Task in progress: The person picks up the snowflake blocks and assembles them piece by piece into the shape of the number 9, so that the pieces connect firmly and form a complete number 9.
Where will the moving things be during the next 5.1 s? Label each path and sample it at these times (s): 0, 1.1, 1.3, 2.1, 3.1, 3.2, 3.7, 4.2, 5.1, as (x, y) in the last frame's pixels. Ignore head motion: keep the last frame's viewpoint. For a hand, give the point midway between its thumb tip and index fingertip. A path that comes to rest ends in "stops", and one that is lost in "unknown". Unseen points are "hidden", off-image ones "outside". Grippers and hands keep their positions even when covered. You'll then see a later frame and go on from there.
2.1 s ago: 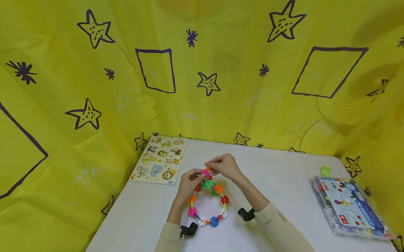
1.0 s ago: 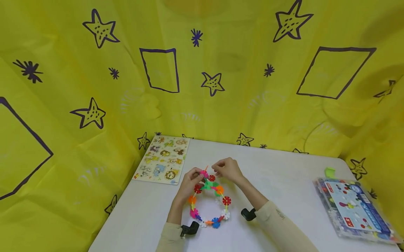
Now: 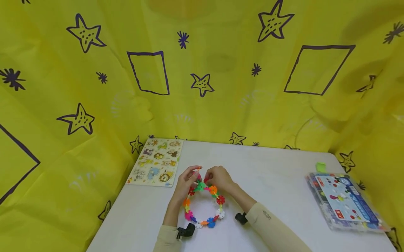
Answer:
red snowflake block: (207, 178) (203, 164) (203, 165) (201, 167) (200, 169) stops
green snowflake block: (211, 186) (211, 186) (211, 186) (211, 186) (211, 187) (209, 186) (208, 168) stops
right hand: (209, 182) (207, 162) (207, 163) (210, 167) (214, 187) (213, 186) (213, 169) stops

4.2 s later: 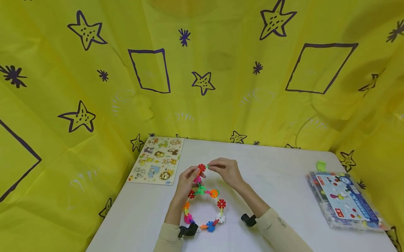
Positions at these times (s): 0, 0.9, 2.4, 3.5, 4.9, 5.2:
red snowflake block: (201, 168) (200, 169) (198, 170) (200, 173) (194, 173) (193, 172)
right hand: (212, 168) (211, 168) (217, 169) (215, 167) (217, 197) (217, 198)

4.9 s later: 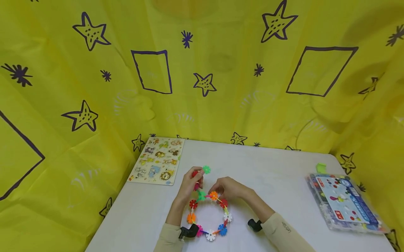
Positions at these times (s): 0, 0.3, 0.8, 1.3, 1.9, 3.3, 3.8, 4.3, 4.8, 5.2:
multicolored snowflake block ring assembly: (208, 209) (209, 208) (209, 209) (210, 210) (213, 212) (218, 208) (219, 202) (212, 194) (210, 189) (208, 185)
red snowflake block: (195, 174) (193, 173) (195, 176) (198, 180) (200, 181) (211, 172) (215, 168) (220, 164) (225, 163) (228, 163)
green snowflake block: (206, 169) (205, 169) (203, 169) (203, 169) (205, 171) (220, 166) (225, 164) (230, 163) (234, 165) (238, 168)
white snowflake block: hidden hidden (223, 178) (211, 170) (211, 171) (226, 168) (230, 166) (236, 167) hidden hidden
left hand: (207, 171) (205, 170) (204, 170) (205, 170) (206, 172) (210, 208) (208, 209) (201, 196) (194, 187) (192, 179)
right hand: (217, 198) (217, 199) (217, 182) (215, 171) (214, 173) (228, 168) (233, 167) (239, 167) (242, 167) (243, 171)

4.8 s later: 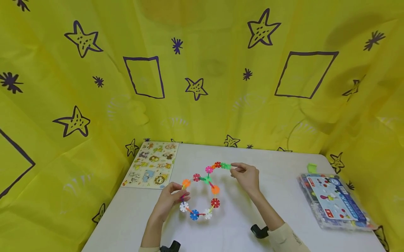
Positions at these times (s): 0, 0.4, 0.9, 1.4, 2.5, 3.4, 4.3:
multicolored snowflake block ring assembly: (203, 191) (201, 187) (202, 183) (204, 179) (207, 167) (217, 169) (222, 170)
red snowflake block: (218, 165) (220, 165) (225, 168) (229, 168) (234, 175) (235, 188) (229, 192)
green snowflake block: (227, 167) (230, 170) (234, 172) (237, 174) (237, 187) (231, 197) (221, 199)
white snowflake block: hidden hidden hidden hidden (234, 187) (226, 197) (215, 199)
left hand: (187, 189) (185, 182) (187, 178) (190, 173) (194, 157) (206, 152) (213, 152)
right hand: (234, 168) (235, 172) (240, 174) (240, 176) (239, 176) (236, 181) (232, 185)

